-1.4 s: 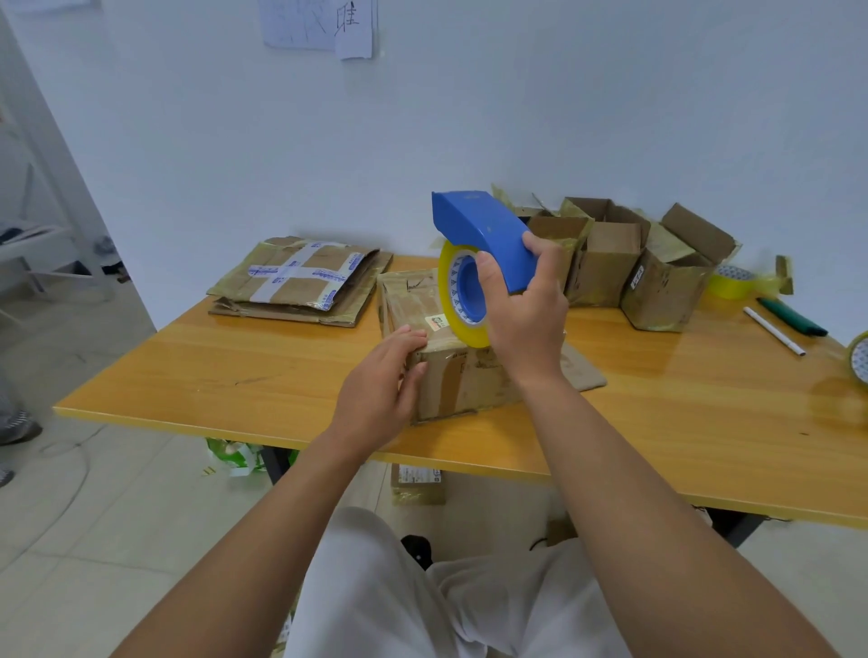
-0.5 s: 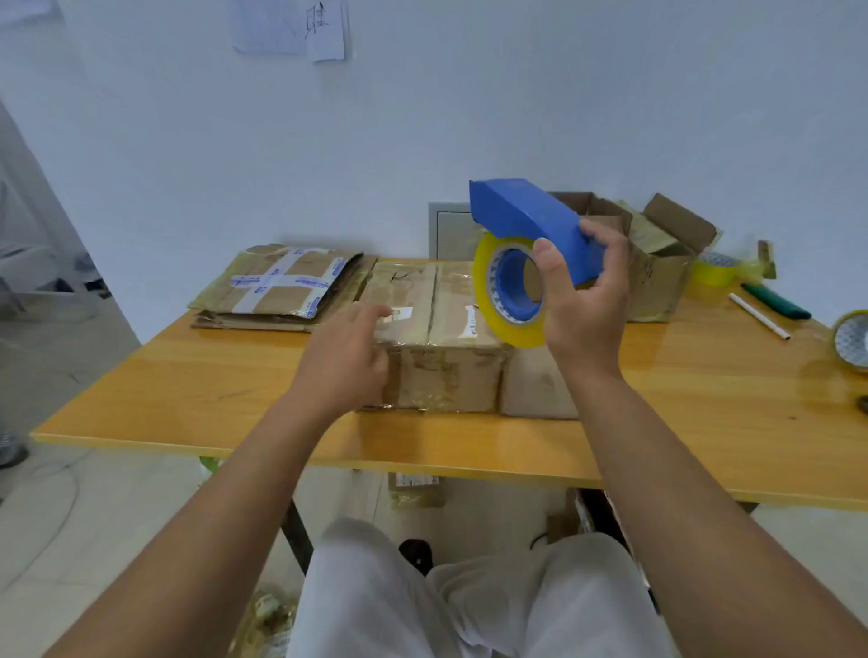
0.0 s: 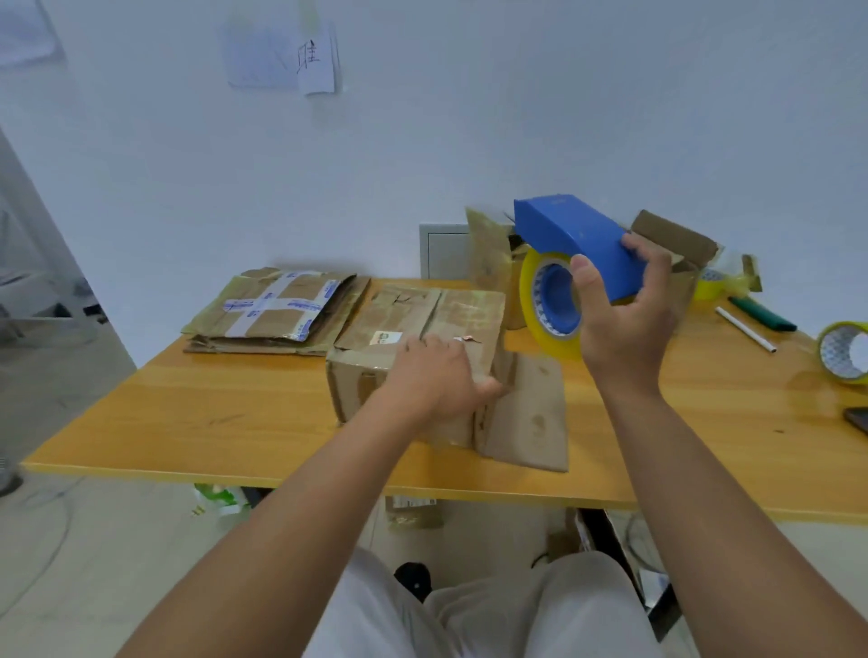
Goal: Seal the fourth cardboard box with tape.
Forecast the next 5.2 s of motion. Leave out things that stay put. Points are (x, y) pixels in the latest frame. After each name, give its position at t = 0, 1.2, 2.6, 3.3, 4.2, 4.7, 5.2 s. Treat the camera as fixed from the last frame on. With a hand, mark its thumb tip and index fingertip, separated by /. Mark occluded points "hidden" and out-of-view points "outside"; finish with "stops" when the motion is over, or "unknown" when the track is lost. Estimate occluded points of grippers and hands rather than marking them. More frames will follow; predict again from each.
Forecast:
blue tape dispenser with yellow tape roll: (574, 274) (620, 300) (641, 248) (538, 289) (548, 281) (590, 264) (579, 297)
cardboard box with black Chinese lettering: (425, 366) (430, 374) (403, 279) (409, 319) (388, 342) (420, 318) (426, 312)
left hand: (498, 379)/(453, 363) (467, 365)/(474, 349) (297, 229)/(314, 210) (377, 312)/(310, 247) (352, 347)/(312, 325) (387, 310)/(319, 271) (423, 366)/(420, 326)
right hand: (589, 258)/(621, 240) (637, 282)/(669, 268) (670, 229)/(713, 212) (556, 277)/(593, 250) (570, 266)/(602, 244) (614, 249)/(652, 231) (598, 286)/(631, 271)

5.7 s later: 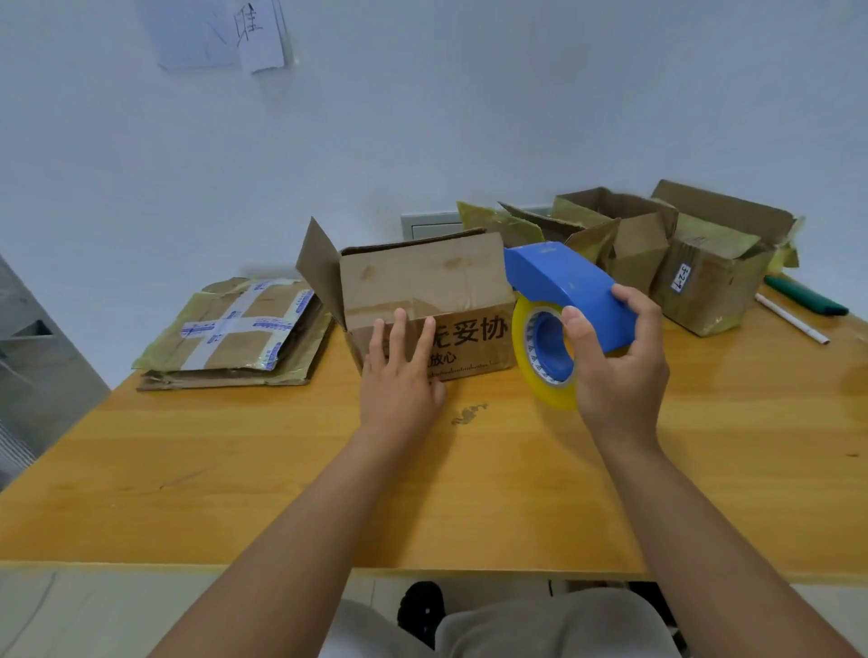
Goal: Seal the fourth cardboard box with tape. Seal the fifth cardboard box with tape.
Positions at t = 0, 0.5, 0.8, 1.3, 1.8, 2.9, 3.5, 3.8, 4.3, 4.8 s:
blue tape dispenser with yellow tape roll: (563, 322) (553, 316) (535, 338) (603, 364) (647, 388) stops
cardboard box with black Chinese lettering: (423, 307) (445, 269) (453, 260) (446, 250) stops
cardboard box with white and blue tape: (233, 327) (233, 327) (233, 327) (233, 327) (233, 327) (238, 325) (240, 303) (303, 345) (425, 398) (416, 401)
left hand: (438, 376)/(425, 315) (454, 332)/(436, 276) (446, 320)/(439, 266) (460, 326)/(447, 278) (435, 375)/(419, 329) (249, 361)/(256, 329) (120, 329)/(120, 313) (111, 327)/(108, 321) (277, 333)/(275, 302) (318, 397)/(304, 338)
right hand: (579, 311)/(614, 286) (554, 298)/(586, 280) (521, 322)/(555, 303) (563, 378)/(575, 334) (580, 404)/(589, 361) (322, 392)/(336, 369) (310, 357)/(342, 315) (341, 275)/(427, 224) (455, 374)/(562, 272) (461, 398)/(520, 313)

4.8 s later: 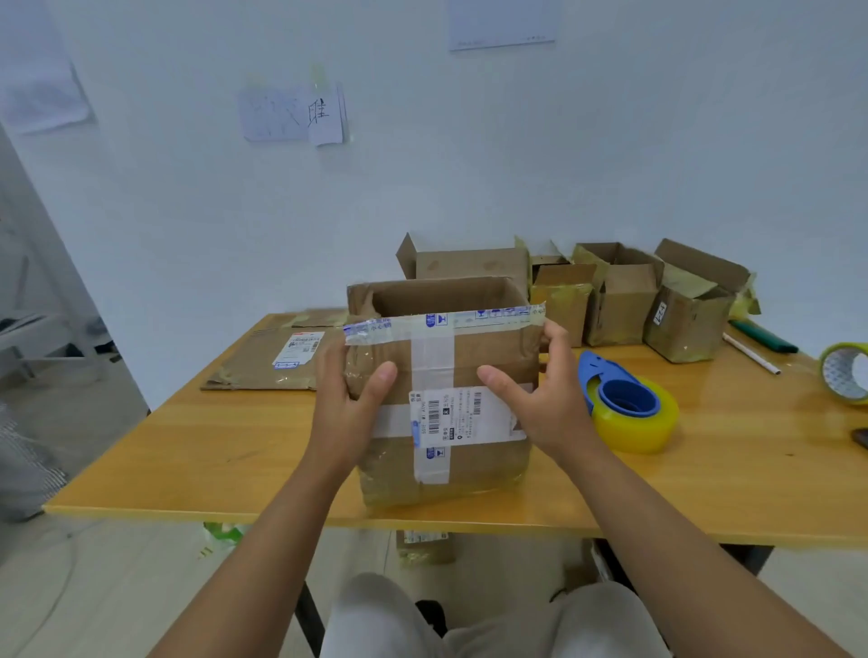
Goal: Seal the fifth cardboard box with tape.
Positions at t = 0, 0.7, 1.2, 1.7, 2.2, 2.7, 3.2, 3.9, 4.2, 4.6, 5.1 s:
cardboard box with white and blue tape: (442, 393) (436, 395) (439, 397) (442, 407) (443, 408) (449, 371) (428, 326) (406, 386) (411, 390) (412, 395) (414, 398)
left hand: (389, 364)/(373, 331) (366, 353)/(367, 348) (384, 340)/(355, 272) (419, 365)/(392, 328) (430, 394)/(402, 328) (411, 352)/(393, 319) (369, 346)/(368, 340) (361, 359)/(351, 361) (366, 369)/(353, 360) (345, 367)/(317, 355) (375, 360)/(379, 309)
right hand: (483, 371)/(523, 320) (488, 346)/(516, 323) (488, 349)/(534, 292) (474, 348)/(473, 327) (463, 393)/(475, 327) (484, 347)/(527, 273) (463, 348)/(488, 313) (438, 371)/(462, 296) (441, 382)/(474, 332) (460, 364)/(502, 317) (464, 373)/(499, 325)

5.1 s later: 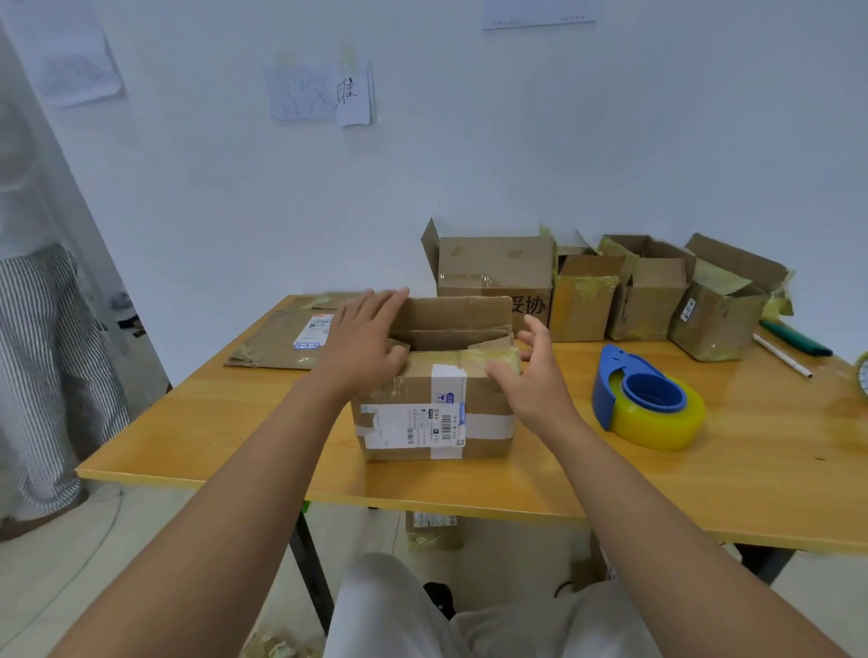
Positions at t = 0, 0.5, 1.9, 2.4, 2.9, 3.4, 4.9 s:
blue tape dispenser with yellow tape roll: (648, 397) (648, 397) (648, 397) (648, 397) (648, 397) (650, 388) (512, 320)
cardboard box with white and blue tape: (435, 383) (438, 393) (428, 334) (459, 397) (463, 394) (478, 388) (476, 391)
left hand: (399, 343)/(405, 291) (443, 391)/(409, 353) (388, 337)/(422, 351) (398, 379)/(379, 317) (479, 394)/(430, 345) (489, 379)/(467, 335) (482, 384)/(447, 336)
right hand: (488, 359)/(525, 313) (484, 357)/(482, 341) (443, 370)/(496, 299) (464, 397)/(460, 333) (474, 389)/(473, 335) (604, 389)/(642, 397) (506, 338)/(520, 314)

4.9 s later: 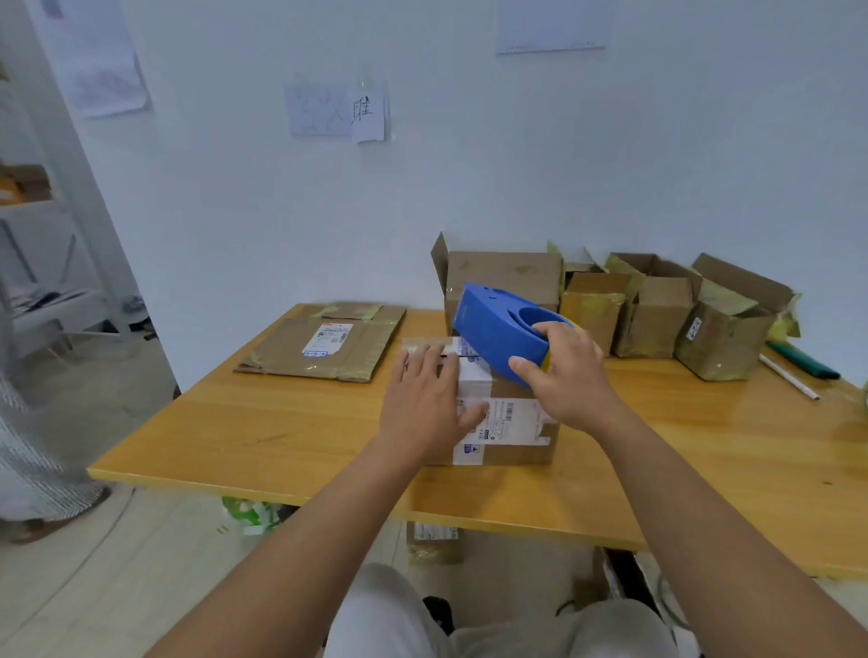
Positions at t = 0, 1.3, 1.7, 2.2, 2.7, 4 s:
blue tape dispenser with yellow tape roll: (519, 335) (492, 311) (496, 307) (498, 309) (490, 310) (475, 311)
left hand: (487, 397)/(454, 349) (394, 291)/(430, 317) (416, 310)/(440, 311) (423, 325)/(444, 321) (419, 338)/(422, 330) (396, 370)/(394, 377)
right hand: (512, 353)/(526, 329) (518, 250)/(510, 266) (508, 262)/(504, 263) (513, 264)/(510, 259) (509, 273)/(507, 258) (475, 272)/(472, 257)

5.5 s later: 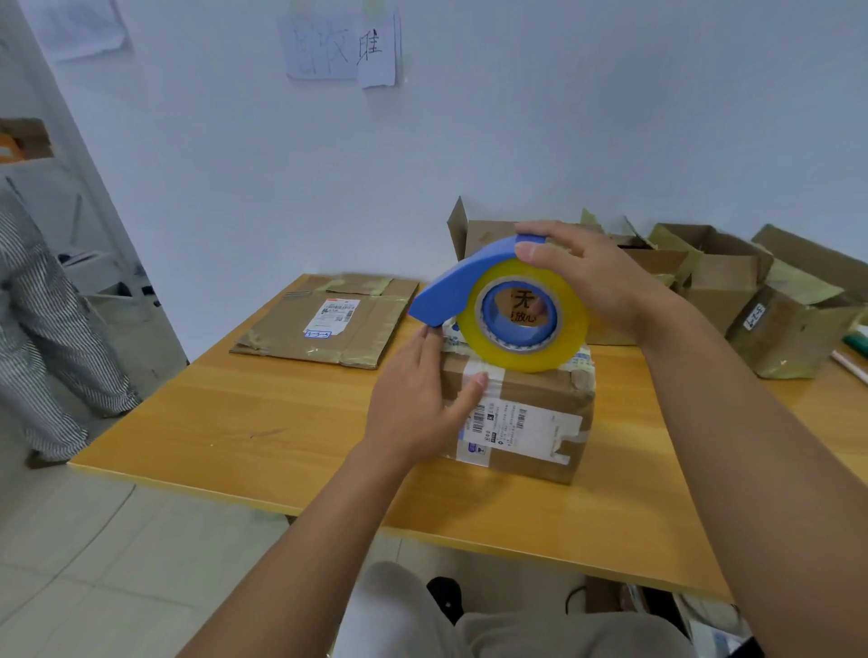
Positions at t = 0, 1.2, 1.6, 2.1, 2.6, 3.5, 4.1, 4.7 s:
blue tape dispenser with yellow tape roll: (506, 303) (550, 308) (611, 317) (604, 315) (665, 361) (704, 427) (674, 446) (707, 482)
cardboard box with white and blue tape: (513, 404) (499, 402) (501, 396) (496, 394) (498, 391) (498, 380) stops
left hand: (482, 370)/(444, 327) (470, 354)/(466, 339) (472, 352)/(468, 320) (534, 375)/(506, 345) (552, 385)/(507, 333) (560, 398)/(538, 339) (551, 394)/(562, 339) (563, 376)/(559, 343)
right hand: (519, 242)/(508, 230) (558, 246)/(552, 233) (629, 254)/(617, 244) (614, 249)/(606, 241) (694, 311)/(673, 291) (751, 398)/(737, 354) (715, 418)/(721, 389) (714, 451)/(719, 414)

